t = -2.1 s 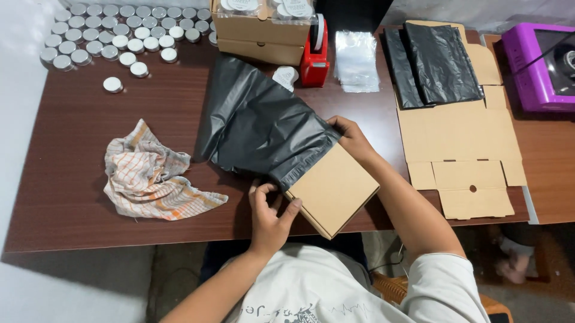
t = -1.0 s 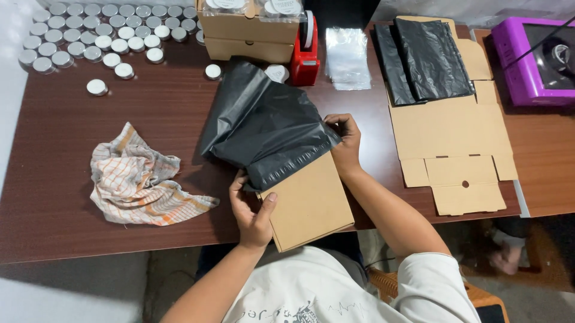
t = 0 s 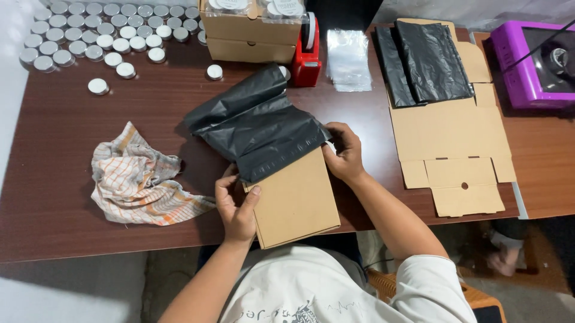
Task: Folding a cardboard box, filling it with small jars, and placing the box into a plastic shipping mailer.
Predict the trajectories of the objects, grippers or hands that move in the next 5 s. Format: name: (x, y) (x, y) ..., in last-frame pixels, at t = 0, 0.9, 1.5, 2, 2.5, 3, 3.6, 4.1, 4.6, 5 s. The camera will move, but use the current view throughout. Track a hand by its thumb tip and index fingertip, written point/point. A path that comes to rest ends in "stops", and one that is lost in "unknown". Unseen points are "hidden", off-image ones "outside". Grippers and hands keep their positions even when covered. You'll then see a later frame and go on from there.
closed brown cardboard box: (290, 195) (286, 196) (285, 201) (287, 201) (292, 206) (308, 195) (324, 196) (322, 208) (317, 203) (311, 193)
black plastic shipping mailer: (259, 126) (267, 129) (274, 137) (276, 136) (278, 140) (269, 145) (274, 144) (261, 151) (270, 153) (277, 151)
left hand: (261, 188)/(238, 180) (255, 182)/(240, 182) (240, 183)/(237, 184) (241, 183)/(239, 187) (244, 191)/(242, 193) (271, 204)/(269, 204) (289, 210)/(285, 217) (244, 203)/(233, 168) (274, 201)/(287, 178) (276, 209)/(224, 170)
right hand: (323, 143)/(323, 131) (326, 181)/(324, 180) (327, 190)/(325, 185) (294, 237)/(302, 200) (300, 238)/(308, 213) (286, 248)/(332, 197) (297, 244)/(344, 205) (305, 257)/(345, 206) (294, 253)/(335, 205) (287, 243)/(331, 207)

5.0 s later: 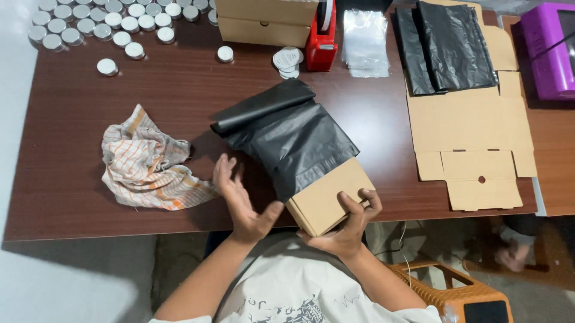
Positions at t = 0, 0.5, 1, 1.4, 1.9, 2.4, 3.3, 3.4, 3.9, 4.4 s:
closed brown cardboard box: (322, 182) (317, 193) (309, 195) (311, 194) hidden hidden hidden hidden hidden hidden
black plastic shipping mailer: (287, 138) (277, 145) (268, 141) (265, 138) (271, 152) (268, 153) (271, 149) (270, 151) (257, 147) (258, 149)
left hand: (286, 197)/(234, 156) (286, 204)/(293, 198) (281, 210)/(284, 202) (295, 242)/(269, 196) (261, 232)/(257, 216) (264, 214)/(266, 200) (290, 222)/(299, 217) (296, 225)/(307, 221) (314, 218)/(303, 231) (313, 228)/(304, 240)
right hand: (296, 231)/(342, 197) (289, 233)/(328, 202) (305, 234)/(343, 186) (328, 211)/(333, 149) (330, 200)/(336, 195) (323, 193)/(323, 169) (316, 224)/(316, 223) (316, 223)/(315, 220) (322, 210)/(321, 202) (324, 209)/(322, 193)

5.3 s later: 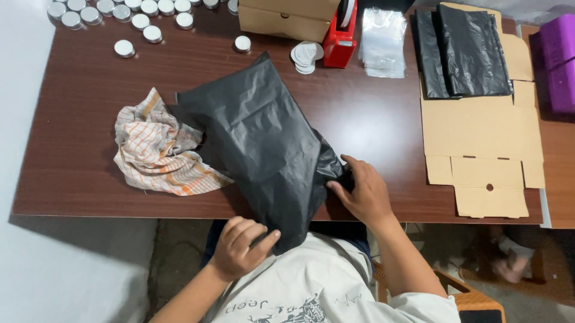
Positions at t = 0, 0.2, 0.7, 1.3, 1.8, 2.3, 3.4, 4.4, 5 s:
black plastic shipping mailer: (264, 151) (264, 148) (271, 147) (269, 142) (307, 160) (311, 163) (313, 166) (348, 122) (354, 65)
left hand: (271, 241)/(277, 237) (265, 231)/(268, 231) (259, 227)/(247, 205) (258, 188)/(245, 194) (266, 196)/(259, 185) (286, 154)/(276, 141) (251, 198)/(280, 189) (264, 114)/(283, 109) (300, 37)/outside
right hand: (330, 187)/(342, 158) (344, 181)/(349, 155) (347, 176)/(354, 144) (323, 160)/(323, 157) (342, 204)/(347, 197) (343, 158)/(351, 129) (367, 199)/(365, 171) (425, 118)/(413, 114) (448, 33)/(452, 19)

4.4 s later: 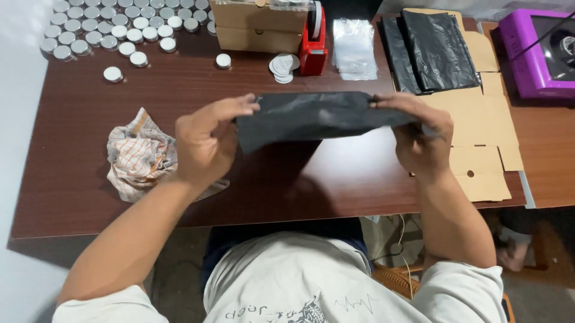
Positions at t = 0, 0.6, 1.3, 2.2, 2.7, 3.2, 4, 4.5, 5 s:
black plastic shipping mailer: (316, 118) (318, 68) (313, 76) (309, 85) (302, 88) (306, 97) (314, 86) stops
left hand: (238, 117)/(255, 112) (264, 47)/(258, 12) (249, 33)/(240, 29) (247, 47)/(232, 33) (298, 108)/(245, 61) (296, 105)/(271, 40) (267, 59)/(266, 55) (259, 56)/(257, 51) (246, 44)/(245, 50)
right hand: (388, 109)/(376, 106) (396, 32)/(398, 20) (408, 47)/(430, 32) (345, 77)/(381, 9) (344, 49)/(348, 65) (347, 86)/(342, 87) (369, 82)/(383, 55) (378, 84)/(386, 66) (386, 77)/(389, 59)

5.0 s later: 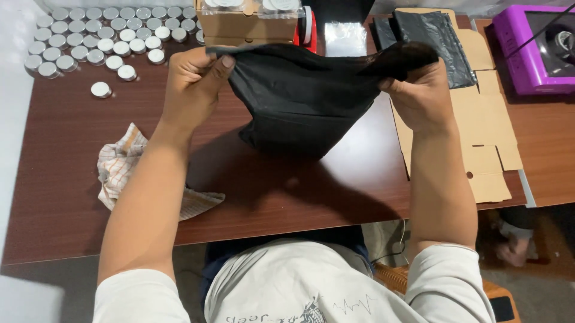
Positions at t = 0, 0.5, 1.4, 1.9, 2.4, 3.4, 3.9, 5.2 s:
black plastic shipping mailer: (304, 97) (312, 82) (305, 82) (310, 80) (315, 80) (313, 87) (314, 78) (307, 118)
left hand: (233, 58)/(233, 63) (228, 49)/(225, 74) (222, 42)/(228, 58) (259, 78)/(243, 65) (248, 61)/(242, 73) (241, 57)/(213, 81) (251, 76)/(245, 69) (224, 120)/(221, 108)
right hand: (379, 85)/(382, 66) (406, 60)/(410, 42) (373, 92)/(378, 70) (379, 85)/(382, 60) (411, 82)/(437, 48) (396, 99)/(456, 17) (386, 89)/(390, 78) (413, 131)/(403, 107)

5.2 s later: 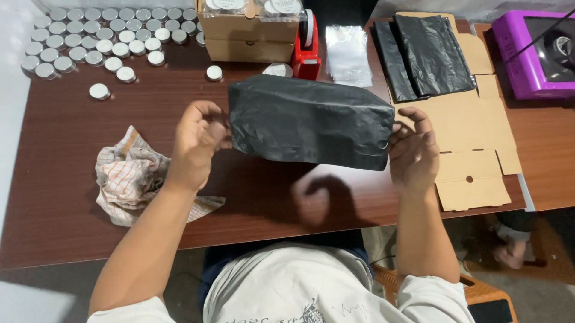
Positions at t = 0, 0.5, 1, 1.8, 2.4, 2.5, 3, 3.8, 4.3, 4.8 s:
black plastic shipping mailer: (310, 123) (307, 116) (306, 117) (304, 148) (300, 156) (301, 157) (299, 157) stops
left hand: (227, 124)/(223, 111) (249, 128)/(243, 128) (256, 122)/(256, 124) (258, 130)/(260, 137) (261, 132)/(247, 112) (294, 151)/(283, 116) (311, 170)/(302, 137) stops
right hand: (416, 136)/(406, 112) (366, 134)/(372, 128) (350, 132)/(349, 127) (343, 125)/(339, 127) (348, 131)/(348, 139) (349, 130)/(349, 139) (365, 96)/(365, 96) (317, 49)/(321, 54) (316, 51)/(317, 55) (319, 60)/(321, 68)

